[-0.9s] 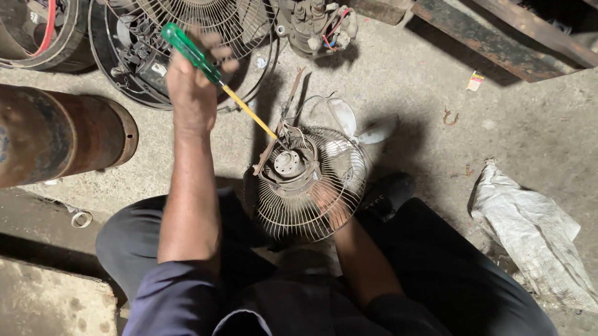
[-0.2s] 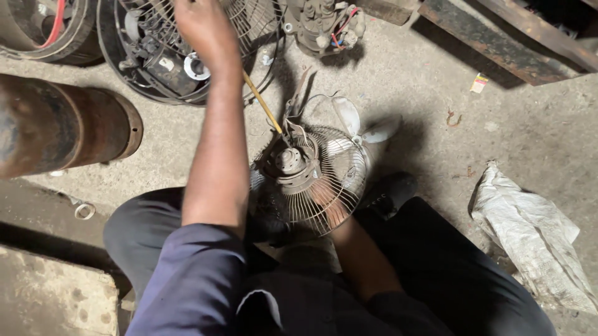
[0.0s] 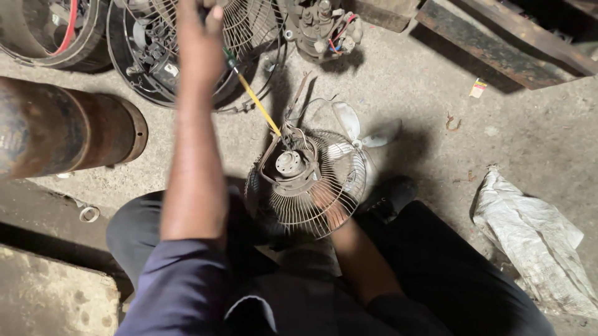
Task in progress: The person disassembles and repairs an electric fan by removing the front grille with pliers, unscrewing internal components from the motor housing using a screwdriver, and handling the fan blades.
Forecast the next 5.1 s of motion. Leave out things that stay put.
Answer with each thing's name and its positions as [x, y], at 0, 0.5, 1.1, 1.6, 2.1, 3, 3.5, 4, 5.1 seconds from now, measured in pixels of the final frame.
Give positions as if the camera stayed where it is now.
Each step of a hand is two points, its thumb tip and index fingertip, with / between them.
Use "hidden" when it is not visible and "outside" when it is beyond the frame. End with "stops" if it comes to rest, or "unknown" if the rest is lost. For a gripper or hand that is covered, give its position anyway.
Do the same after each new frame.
green-handled screwdriver with yellow shaft: [237, 74] [232, 76] [230, 89] [228, 87] [228, 72] [221, 75] [215, 81] [186, 67] [257, 139]
left hand: [219, 6]/outside [222, 32]/[196, 7] [224, 58]/[189, 23] [214, 51]/[190, 32] [228, 62]/[228, 51] [248, 89]/[248, 81] [244, 98]/[237, 99] [219, 84]/[212, 79] [298, 138]/[294, 133]

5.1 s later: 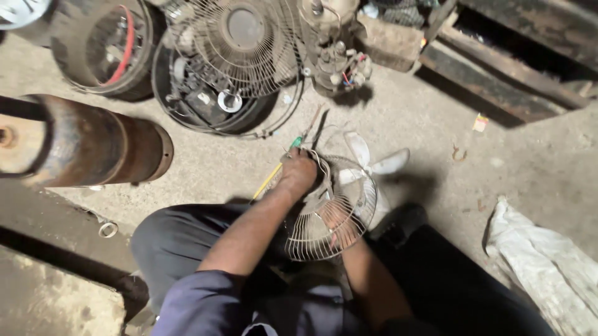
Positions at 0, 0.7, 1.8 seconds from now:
fan motor with wire rear grille: [322, 201] [312, 212] [286, 193]
left hand: [308, 171]/[304, 166] [300, 180]/[300, 178] [313, 169]/[315, 166]

